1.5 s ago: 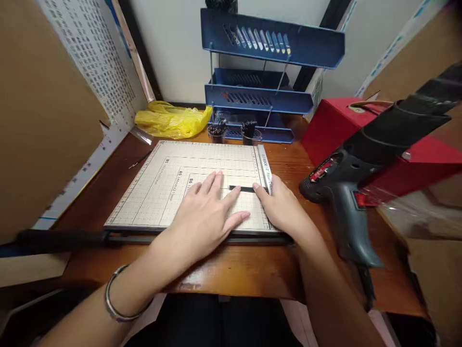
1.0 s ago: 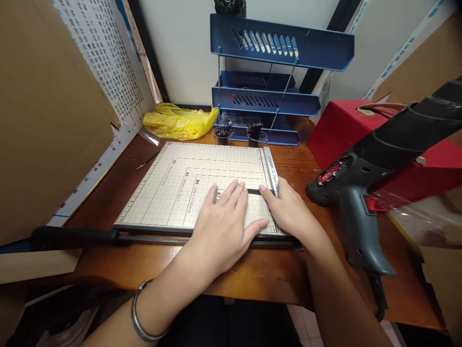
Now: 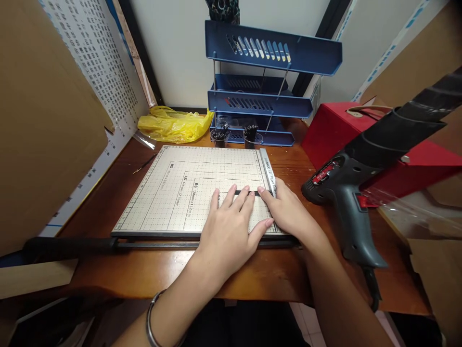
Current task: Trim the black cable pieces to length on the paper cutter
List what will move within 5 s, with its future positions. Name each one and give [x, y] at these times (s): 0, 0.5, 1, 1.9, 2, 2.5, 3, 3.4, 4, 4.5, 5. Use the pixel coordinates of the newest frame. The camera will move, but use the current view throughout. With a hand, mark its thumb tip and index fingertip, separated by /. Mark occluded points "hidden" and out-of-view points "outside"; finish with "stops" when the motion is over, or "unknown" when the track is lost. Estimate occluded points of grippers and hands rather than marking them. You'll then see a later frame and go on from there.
left hand: [270, 220]/[254, 192] [268, 213]/[255, 191] [265, 214]/[255, 191] [265, 216]/[255, 192] [266, 217]/[255, 192] [265, 216]/[256, 192] [267, 218]/[255, 191] [275, 223]/[255, 191] [279, 225]/[256, 191] [277, 223]/[258, 192] [267, 217]/[258, 192]
right hand: [261, 187]/[263, 181] [263, 187]/[263, 182] [263, 187]/[263, 182] [262, 186]/[263, 180] [263, 186]/[263, 181] [262, 186]/[264, 180] [262, 186]/[263, 181] [274, 178]/[269, 174] [272, 200]/[265, 191] [270, 184]/[271, 165] [271, 188]/[266, 167]

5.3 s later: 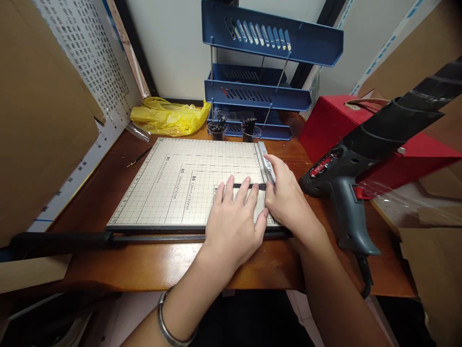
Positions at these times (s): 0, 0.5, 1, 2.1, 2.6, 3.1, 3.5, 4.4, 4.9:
right hand: [271, 183]/[262, 156] [272, 186]/[259, 160] [278, 184]/[272, 158] [263, 190]/[264, 161] [263, 190]/[265, 161] [264, 188]/[265, 161] [263, 181]/[266, 159] [265, 178]/[262, 162] [266, 175]/[264, 163]

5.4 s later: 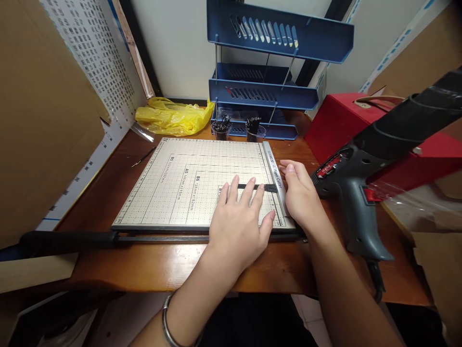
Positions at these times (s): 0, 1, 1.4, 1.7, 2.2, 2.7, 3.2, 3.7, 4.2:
right hand: [290, 163]/[278, 164] [301, 159]/[286, 158] [297, 160]/[280, 161] [294, 163]/[278, 171] [290, 171]/[282, 184] [284, 171]/[281, 172] [270, 180]/[271, 165] stops

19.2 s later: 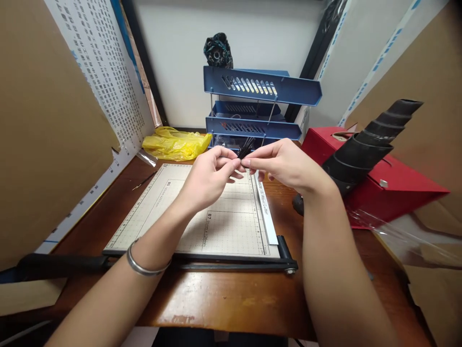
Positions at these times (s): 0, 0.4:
left hand: [242, 162]/[239, 163] [246, 173]/[247, 171]

